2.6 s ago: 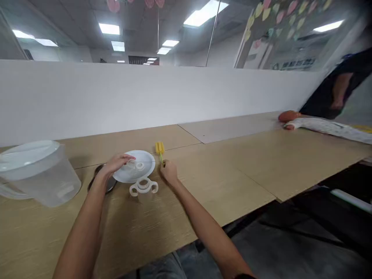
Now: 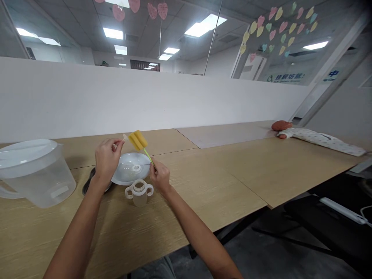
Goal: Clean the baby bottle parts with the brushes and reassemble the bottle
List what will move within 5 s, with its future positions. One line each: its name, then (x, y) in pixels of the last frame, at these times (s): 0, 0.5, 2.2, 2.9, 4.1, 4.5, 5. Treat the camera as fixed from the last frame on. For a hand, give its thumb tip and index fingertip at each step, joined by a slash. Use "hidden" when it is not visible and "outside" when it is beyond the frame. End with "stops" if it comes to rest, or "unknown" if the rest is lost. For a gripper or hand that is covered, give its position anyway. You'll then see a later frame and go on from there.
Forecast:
yellow sponge brush with green handle: (144, 150) (144, 152) (143, 154) (144, 154) (138, 162) (139, 162) (138, 166)
bottle straw with white weight: (123, 139) (125, 145) hidden (95, 183) stops
clear bottle cap: (127, 166) (127, 166) (127, 166) (127, 167) (123, 155) (123, 157) (122, 162)
right hand: (152, 164)/(149, 157) (152, 166)/(148, 158) (150, 167)/(147, 163) (150, 167)/(147, 163) (149, 172)/(144, 167) stops

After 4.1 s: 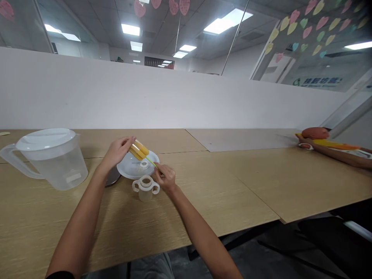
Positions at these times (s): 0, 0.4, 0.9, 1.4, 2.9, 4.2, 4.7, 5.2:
clear bottle cap: (137, 149) (137, 151) (135, 155) (111, 162) stops
left hand: (135, 138)/(136, 144) (135, 157)/(143, 145) (135, 147)/(135, 149) (109, 163)/(111, 153) (111, 163)/(112, 157) (115, 164)/(113, 158) (109, 162)/(110, 156) (110, 161)/(112, 158)

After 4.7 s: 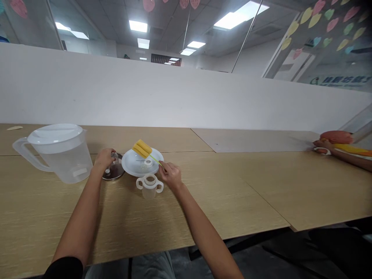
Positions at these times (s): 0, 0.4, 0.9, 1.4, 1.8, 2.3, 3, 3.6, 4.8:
yellow sponge brush with green handle: (150, 155) (150, 155) (150, 156) (150, 154) (152, 154) (155, 150) (154, 153) (154, 152) (156, 149)
clear silicone nipple: hidden hidden hidden hidden (142, 163) (138, 141) (128, 142) hidden (115, 156)
left hand: (114, 158)/(115, 152) (115, 157)/(116, 154) (120, 177)/(123, 176) (122, 161)/(121, 160) (146, 170)/(141, 166) (139, 146)/(136, 138) (127, 137)/(123, 149) (119, 169)/(119, 166) (143, 155)/(143, 156)

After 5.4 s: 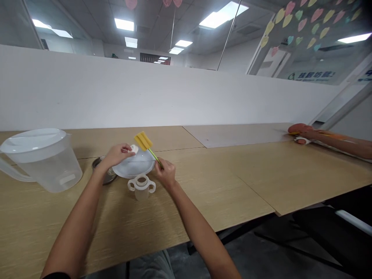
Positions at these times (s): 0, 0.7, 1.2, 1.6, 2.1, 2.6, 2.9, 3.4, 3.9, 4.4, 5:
yellow sponge brush with green handle: (149, 149) (149, 153) (154, 147) (153, 149) (150, 151) (150, 150) (152, 148) (149, 147) (149, 142) (140, 152) (140, 159)
clear baby bottle with white handles: (142, 188) (142, 188) (142, 188) (142, 188) (142, 188) (142, 188) (143, 187) (144, 166) (152, 156) (117, 144) (121, 150)
white screw collar ring: (134, 149) (139, 141) (130, 134) (105, 163) (111, 169) (111, 173) stops
left hand: (136, 153)/(132, 152) (142, 147)/(136, 136) (130, 140)/(125, 128) (99, 169)/(103, 160) (108, 175)/(112, 168) (108, 169)/(109, 162) (142, 192)/(148, 172) (144, 173)/(146, 156) (160, 162)/(156, 149) (124, 146)/(121, 136) (127, 154)/(133, 150)
right hand: (157, 161)/(155, 161) (156, 164)/(153, 161) (159, 161)/(156, 159) (158, 162)/(156, 160) (156, 163)/(154, 162) (156, 163)/(155, 162) (157, 161)/(155, 161) (153, 160)/(152, 161) (153, 158)/(155, 162) (150, 163)/(148, 164) (147, 169)/(145, 167)

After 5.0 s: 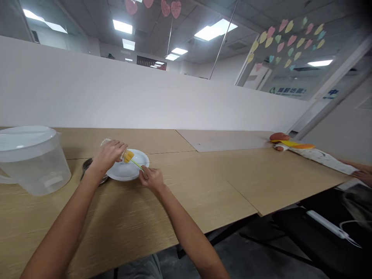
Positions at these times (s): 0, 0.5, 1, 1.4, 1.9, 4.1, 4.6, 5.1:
yellow sponge brush with green handle: (133, 161) (124, 158) (158, 148) (145, 168) (135, 163) stops
clear baby bottle with white handles: (115, 151) (114, 151) (118, 151) (132, 156) (142, 183) (129, 192) stops
left hand: (121, 156)/(127, 152) (120, 155)/(123, 148) (125, 158)/(132, 152) (142, 158)/(136, 138) (144, 192)/(146, 179) (100, 169)/(101, 168) (105, 164)/(101, 166) unknown
right hand: (140, 171)/(139, 169) (145, 167)/(142, 164) (166, 159)/(165, 159) (154, 168)/(153, 169) (153, 172)/(153, 173) (145, 167)/(145, 166) (144, 163)/(143, 165) (145, 162)/(144, 160)

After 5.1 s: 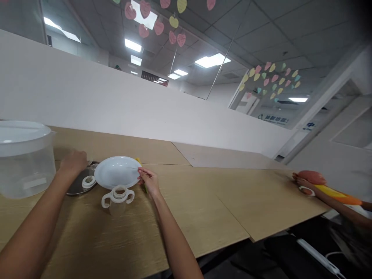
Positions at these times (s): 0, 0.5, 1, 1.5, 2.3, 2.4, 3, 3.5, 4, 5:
clear silicone nipple: hidden (121, 152) (123, 160) (122, 160) (135, 167) (135, 168) (135, 168) (131, 163) (122, 162) (123, 174)
thin wire straw brush: (129, 167) (132, 167) (122, 176) (121, 173) (130, 173) (130, 174) (134, 171) (131, 169) (130, 169) (136, 165)
right hand: (139, 170)/(138, 168) (144, 177)/(139, 172) (127, 204)/(120, 206) (130, 198)/(123, 194) (141, 187)/(137, 180) (140, 187)/(136, 180) (142, 178)/(139, 172) (144, 177)/(141, 174) (147, 176)/(144, 174) (146, 170)/(144, 169)

